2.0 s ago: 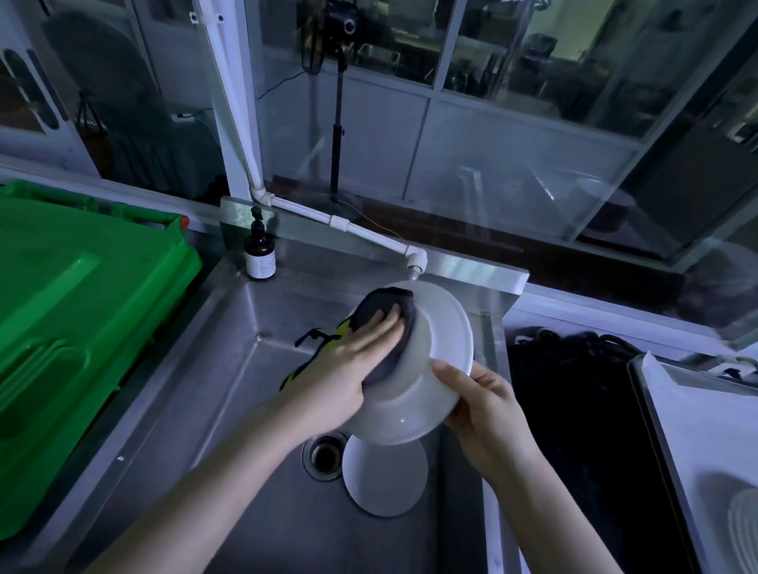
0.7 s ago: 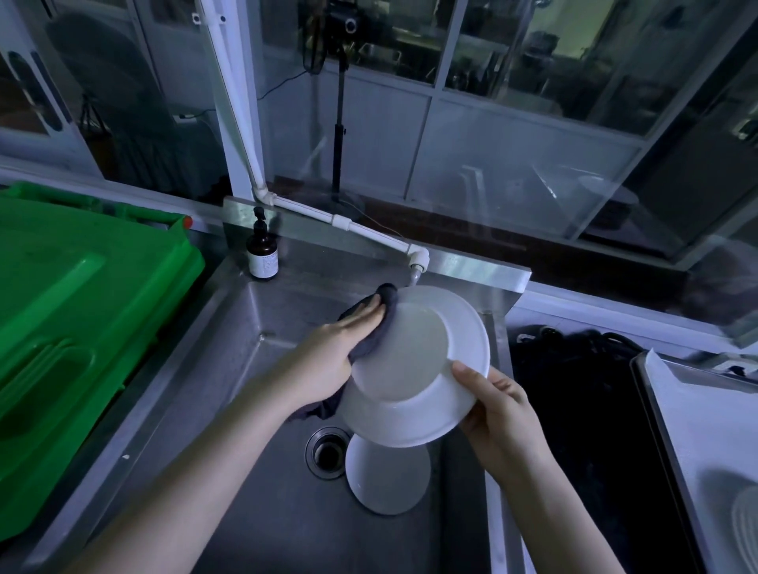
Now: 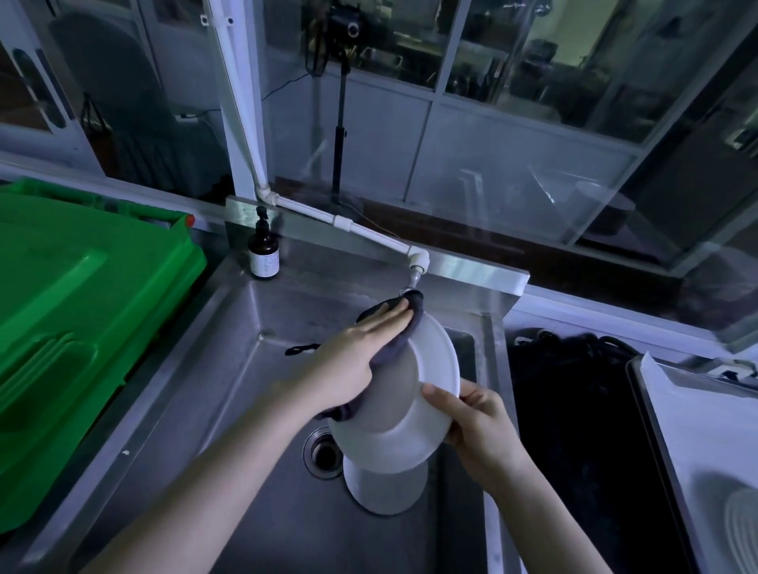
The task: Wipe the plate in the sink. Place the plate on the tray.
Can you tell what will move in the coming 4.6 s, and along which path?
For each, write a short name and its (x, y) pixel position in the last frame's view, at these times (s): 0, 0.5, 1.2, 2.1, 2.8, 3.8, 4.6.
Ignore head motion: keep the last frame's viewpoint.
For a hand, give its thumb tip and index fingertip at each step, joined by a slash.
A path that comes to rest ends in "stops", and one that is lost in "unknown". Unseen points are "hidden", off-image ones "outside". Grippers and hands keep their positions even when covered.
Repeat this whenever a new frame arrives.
white round plate: (397, 393) (406, 349) (409, 369) (727, 509) outside outside outside
dark gray and yellow cloth: (374, 346) (332, 392) (339, 449) (693, 569) outside outside outside
left hand: (356, 348)/(410, 299) (337, 346)/(344, 308) (357, 367)/(360, 325) (740, 499)/(746, 435) outside outside outside
right hand: (423, 388)/(412, 392) (422, 380)/(432, 406) (448, 419)/(420, 401) outside outside outside outside

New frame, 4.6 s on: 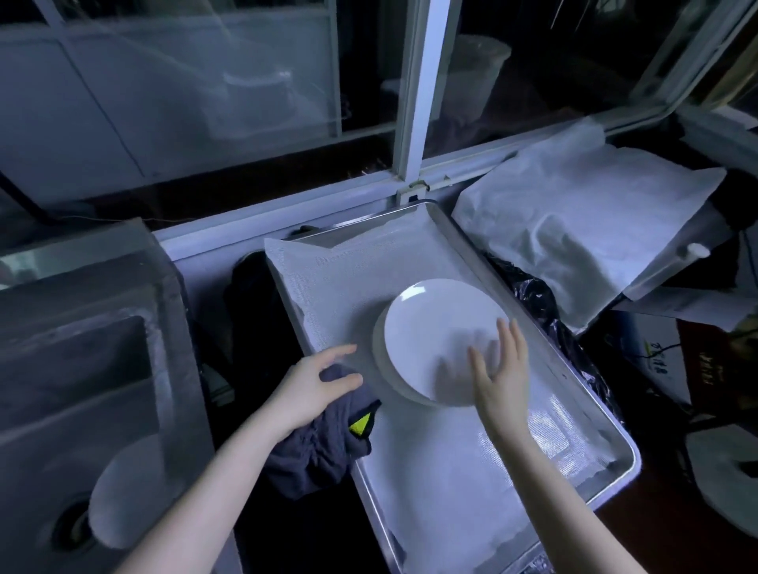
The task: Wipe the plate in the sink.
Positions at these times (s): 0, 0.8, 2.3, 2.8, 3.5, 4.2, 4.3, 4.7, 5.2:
white round plate: (128, 492) hidden (107, 493) (29, 482) outside outside outside outside outside
dark gray and yellow cloth: (322, 440) outside (56, 564) outside outside outside outside outside outside
left hand: (360, 376)/(358, 341) outside (60, 542)/(52, 516) outside outside outside outside outside outside
right hand: (473, 348)/(498, 321) outside (141, 464)/(147, 458) (85, 461)/(76, 453) outside outside outside outside outside

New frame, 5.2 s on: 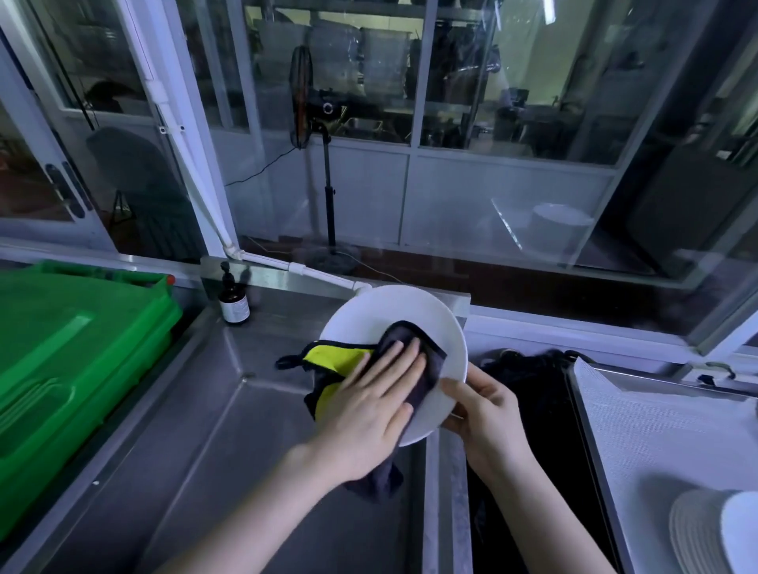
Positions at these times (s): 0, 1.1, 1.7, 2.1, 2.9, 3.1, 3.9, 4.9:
white round plate: (396, 357) (399, 363) (366, 415) (372, 431) (376, 390) (377, 365) (381, 386) (377, 394)
dark gray and yellow cloth: (370, 381) (351, 400) (342, 417) (348, 433) (347, 416) (357, 406) (337, 422) (329, 418)
left hand: (406, 399)/(420, 354) (365, 384)/(361, 341) (373, 344)/(372, 318) (383, 378)/(377, 341) (337, 351)/(329, 332) (327, 345)/(322, 330) (336, 353)/(329, 320) (338, 353)/(344, 315)
right hand: (440, 385)/(430, 359) (444, 378)/(435, 350) (407, 399)/(392, 379) (389, 371)/(384, 384) (406, 335)/(398, 337) (428, 343)/(425, 342) (414, 327)/(430, 358) (377, 333)/(395, 357)

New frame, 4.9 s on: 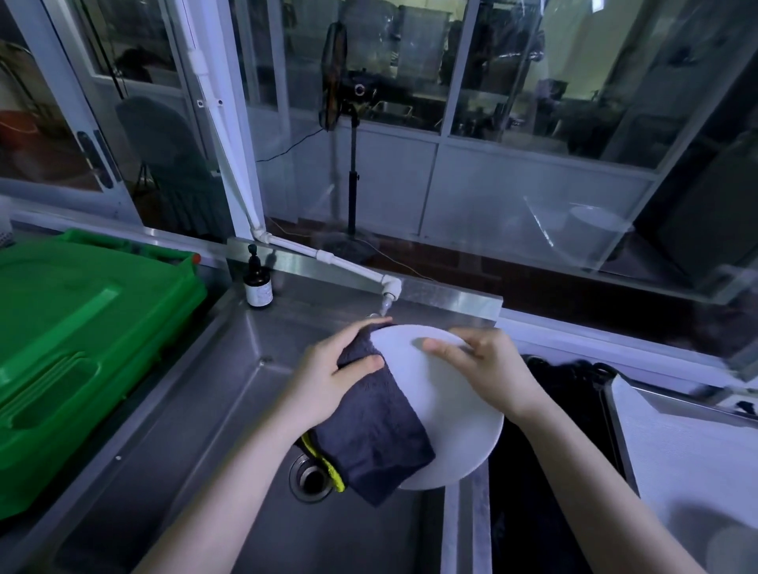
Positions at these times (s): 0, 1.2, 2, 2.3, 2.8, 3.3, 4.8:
white round plate: (419, 405) (418, 429) (415, 409) (400, 370) (407, 397) (409, 414) (353, 345)
dark gray and yellow cloth: (367, 426) (362, 438) (363, 423) (377, 414) (363, 430) (351, 428) (319, 399)
left hand: (378, 357)/(387, 318) (397, 375)/(408, 330) (376, 358)/(388, 322) (341, 352)/(338, 334) (356, 354)/(359, 332) (377, 358)/(391, 321) (299, 325)/(301, 311)
right hand: (423, 341)/(440, 367) (403, 362)/(403, 360) (426, 344)/(422, 354) (451, 346)/(441, 352) (435, 335)/(437, 357) (400, 348)/(421, 372) (421, 390)/(389, 367)

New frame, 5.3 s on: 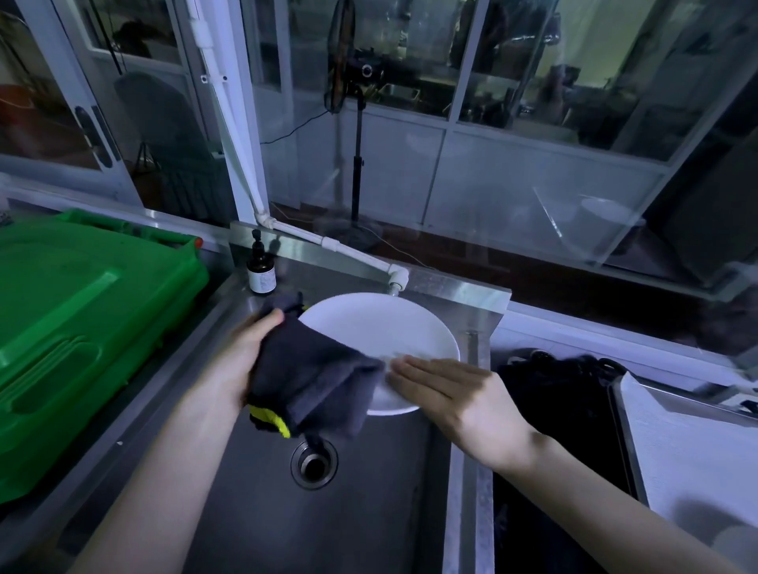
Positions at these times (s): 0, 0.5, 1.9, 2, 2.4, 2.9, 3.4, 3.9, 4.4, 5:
white round plate: (377, 352) (412, 356) (419, 368) (422, 371) (420, 365) (433, 321) (432, 319) (444, 332) (425, 321) (426, 352)
dark gray and yellow cloth: (313, 379) (282, 302) (351, 379) (340, 379) (353, 391) (384, 383) (348, 401) (349, 423) (343, 465) (335, 449)
left hand: (283, 308)/(300, 303) (275, 269)/(254, 231) (370, 320)/(414, 265) (354, 324)/(383, 266) (373, 335)/(420, 282) (368, 401)/(399, 336) (380, 401)/(428, 342) (351, 389)/(374, 327) (392, 380)/(447, 330) (354, 379)/(395, 327)
right hand: (420, 383)/(395, 373) (432, 354)/(426, 372) (443, 360)/(439, 387) (459, 365)/(444, 376) (448, 356)/(435, 366) (472, 315)/(458, 315) (466, 315)/(453, 317) (485, 326)/(470, 325) (464, 315)/(447, 316) (466, 338)/(449, 338)

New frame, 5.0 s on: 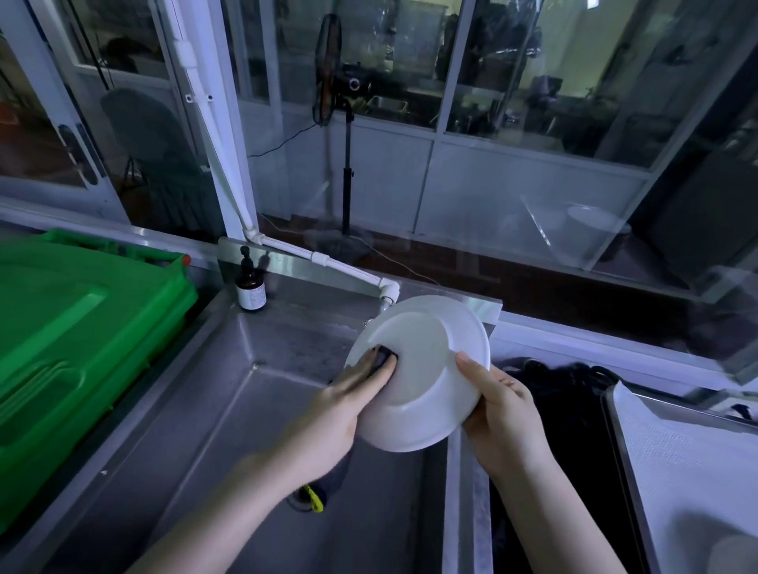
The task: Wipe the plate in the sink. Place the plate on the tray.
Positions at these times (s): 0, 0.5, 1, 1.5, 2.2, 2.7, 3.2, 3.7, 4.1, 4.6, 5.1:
white round plate: (417, 373) (418, 364) (395, 404) (388, 418) (380, 427) (364, 414) (359, 404) (521, 446) outside outside outside
dark gray and yellow cloth: (329, 467) (329, 421) (349, 461) (323, 460) (343, 512) stops
left hand: (345, 401)/(385, 347) (345, 398)/(379, 340) (365, 401)/(426, 360) (324, 415)/(348, 361) (344, 404)/(343, 367) (325, 420)/(327, 378) (306, 410)/(305, 364) (456, 435)/(460, 382) (717, 555)/(730, 495) outside outside
right hand: (457, 357)/(439, 357) (454, 353)/(438, 355) (415, 392)/(404, 406) (415, 404)/(406, 412) (388, 429)/(404, 458) (334, 470)/(339, 438) (424, 422)/(427, 391) (593, 485)/(600, 449) outside outside outside

